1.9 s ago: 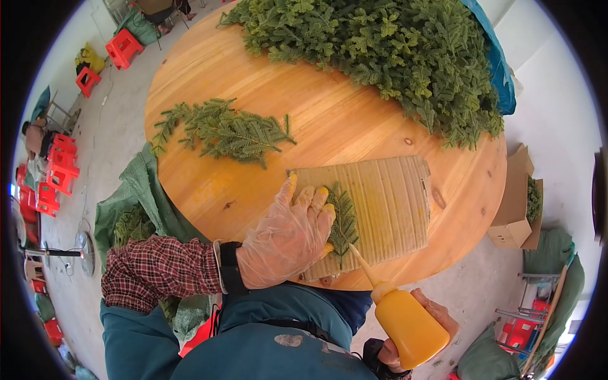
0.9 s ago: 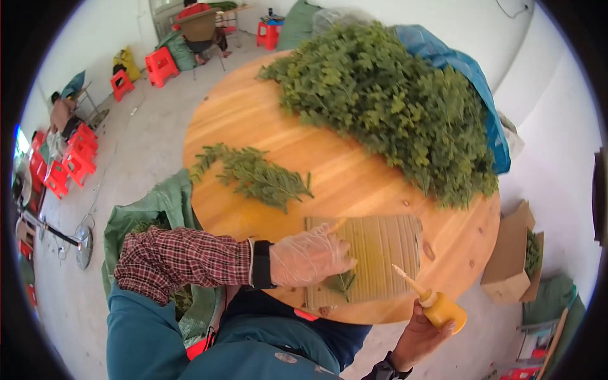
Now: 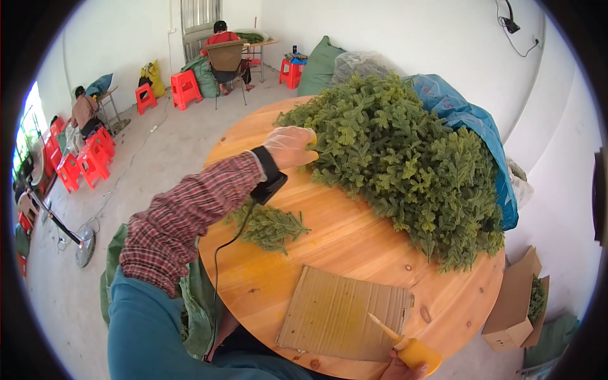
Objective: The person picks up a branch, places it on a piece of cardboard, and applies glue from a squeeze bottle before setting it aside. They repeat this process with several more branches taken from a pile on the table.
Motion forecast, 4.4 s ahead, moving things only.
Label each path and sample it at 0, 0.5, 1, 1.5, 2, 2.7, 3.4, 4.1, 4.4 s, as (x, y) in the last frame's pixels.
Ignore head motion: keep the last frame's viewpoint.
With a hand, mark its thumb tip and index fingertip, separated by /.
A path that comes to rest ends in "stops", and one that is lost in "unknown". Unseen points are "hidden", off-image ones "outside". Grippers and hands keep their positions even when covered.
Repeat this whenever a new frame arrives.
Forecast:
yellow squeeze glue bottle: (417, 354) (419, 354) (419, 357) (401, 371) (377, 364) (371, 374) outside outside outside
green fir sprig: hidden (309, 117) (330, 303) (325, 311) (330, 310) (331, 309) (333, 310) (334, 323) (277, 220)
left hand: (315, 161)/(310, 149) (306, 132)/(304, 121) (301, 353)/(322, 329) (295, 312)/(314, 303) (297, 321)/(318, 303) (303, 318)/(317, 302) (303, 322)/(317, 302) (319, 310)/(332, 302) (263, 219)/(255, 205)
right hand: (424, 367)/(416, 345) (428, 367)/(418, 344) (431, 370)/(429, 347) outside/(410, 359) (349, 376)/(395, 355) outside/(393, 364) outside outside/(423, 376) outside/(429, 373)

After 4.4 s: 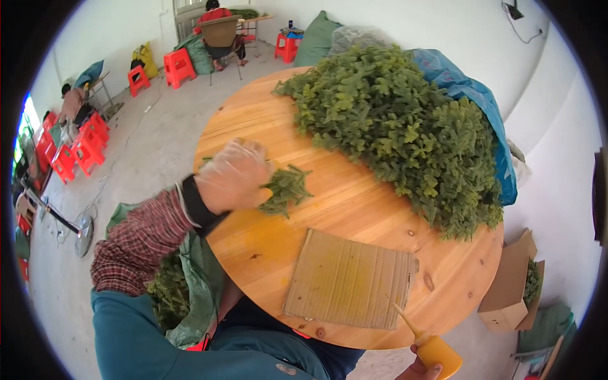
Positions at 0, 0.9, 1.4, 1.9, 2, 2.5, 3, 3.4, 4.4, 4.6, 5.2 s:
yellow squeeze glue bottle: (437, 355) (436, 361) (434, 366) (431, 364) (430, 365) (428, 357) (413, 347) (406, 343) (379, 340) (376, 338) (364, 358)
green fir sprig: hidden (373, 92) (374, 102) (354, 286) (342, 288) (325, 280) (325, 285) (326, 285) (330, 283) stops
left hand: (265, 182)/(257, 168) (362, 96)/(365, 91) (365, 73)/(362, 72) (315, 315)/(335, 310) (309, 320)/(329, 314) (286, 297)/(306, 286) (291, 298)/(312, 282) (292, 296)/(311, 280) (300, 295)/(316, 278) stops
right hand: (438, 367)/(435, 345) (436, 374)/(440, 359) (436, 378)/(434, 359) (435, 378)/(439, 354) (434, 377)/(438, 353) (431, 372)/(437, 346) (408, 366)/(425, 335) (396, 361)/(415, 331) (348, 354)/(401, 324) (337, 349)/(400, 325) (330, 370)/(394, 345)

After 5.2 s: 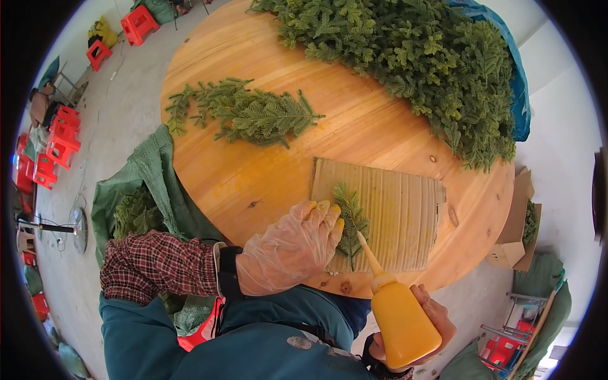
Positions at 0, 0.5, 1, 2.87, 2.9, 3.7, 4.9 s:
yellow squeeze glue bottle: (403, 321) (398, 343) (427, 357) (478, 260) (482, 261) (512, 272) (459, 218)
corrugated cardboard piece: (375, 216) (375, 216) (375, 216) (365, 205) (368, 204) (379, 188) (379, 188)
green fir sprig: (350, 223) (350, 224) (350, 223) (286, 126) stops
green fir sprig: hidden hidden hidden hidden hidden (385, 43) (359, 179)
left hand: (315, 243)/(328, 219) (315, 243)/(329, 219) (319, 238)/(330, 207) (334, 225)/(351, 167) (338, 217)/(355, 162) (396, 49)/(380, 41) (353, 155)/(336, 156)
right hand: (367, 341)/(433, 302) (364, 361)/(422, 323) (401, 367)/(448, 333) (493, 267)/(477, 248) (497, 269)/(481, 249) (524, 280)/(510, 263) (477, 223)/(454, 206)

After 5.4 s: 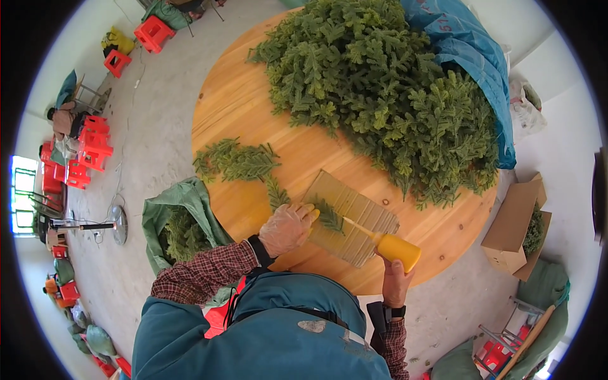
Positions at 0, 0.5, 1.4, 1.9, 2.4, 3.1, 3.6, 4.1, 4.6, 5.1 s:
yellow squeeze glue bottle: (397, 251) (393, 244) (389, 241) (389, 235) (383, 229) (388, 232) (388, 232) (401, 245) (408, 253) (419, 258)
green fir sprig: (327, 215) (329, 214) (335, 207) (336, 208) (336, 208) (336, 208) (336, 209) (337, 209) (338, 209) (346, 216)
left hand: (308, 229)/(315, 211) (310, 227)/(316, 211) (317, 204)/(314, 189) (320, 199)/(312, 187) (319, 200)/(311, 189) (317, 199)/(311, 190) (319, 200)/(311, 189) (317, 200)/(311, 189) (318, 199)/(312, 187) (343, 219)/(352, 201)
right hand: (399, 258)/(402, 243) (390, 251)/(398, 239) (389, 249)/(397, 236) (388, 242)/(398, 229) (380, 236)/(391, 223) (386, 238)/(395, 227) (387, 237)/(395, 228) (400, 249)/(406, 241) (407, 257)/(414, 249) (427, 264)/(421, 250)

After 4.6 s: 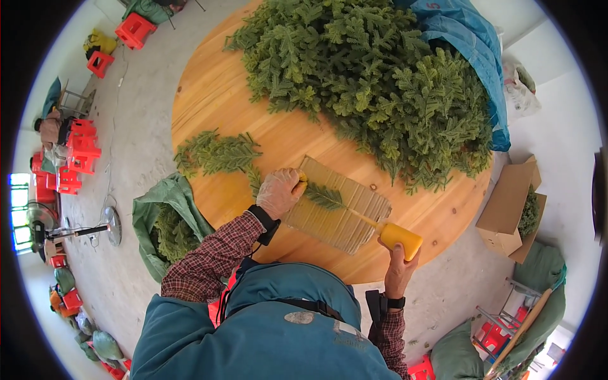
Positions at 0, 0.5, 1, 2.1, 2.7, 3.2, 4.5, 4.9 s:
yellow squeeze glue bottle: (399, 239) (410, 245) (408, 247) (419, 251) (382, 243) (374, 234) (384, 252) (390, 262)
green fir sprig: (323, 197) (332, 203) (252, 151) (236, 153) stops
left hand: (303, 186)/(295, 174) (329, 207)/(337, 188) (256, 158)/(251, 136) (295, 192)/(299, 178) (294, 222)/(302, 208) (303, 224)/(309, 208) (308, 222)/(311, 208) (308, 222)/(310, 208)
right hand: (398, 244)/(404, 236) (419, 252)/(412, 237) (416, 251)/(407, 236) (427, 257)/(421, 241) (387, 249)/(388, 231) (373, 241)/(383, 225) (383, 258)/(388, 247) (390, 267)/(395, 255)

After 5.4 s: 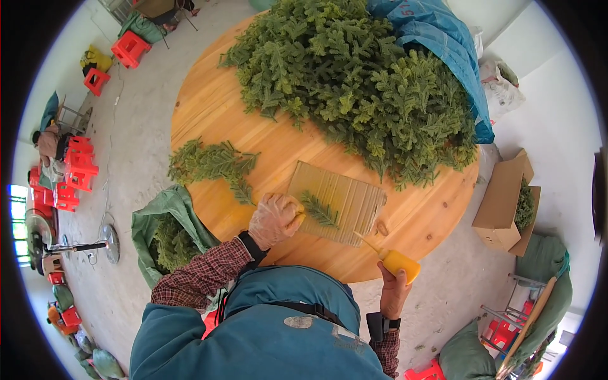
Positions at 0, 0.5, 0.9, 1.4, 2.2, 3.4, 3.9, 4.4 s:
yellow squeeze glue bottle: (400, 266) (398, 262) hidden hidden (401, 254) (366, 221) (363, 216) (371, 224)
green fir sprig: (318, 210) (285, 184) (263, 181) stops
green fir sprig: hidden hidden hidden (272, 113) (324, 175) stops
green fir sprig: hidden hidden hidden hidden (311, 178) (317, 196) stops
left hand: (300, 222)/(303, 206) (280, 195)/(283, 175) (275, 164)/(268, 148) (267, 122)/(265, 112) (305, 182)/(309, 161) (300, 220)/(307, 200) stops

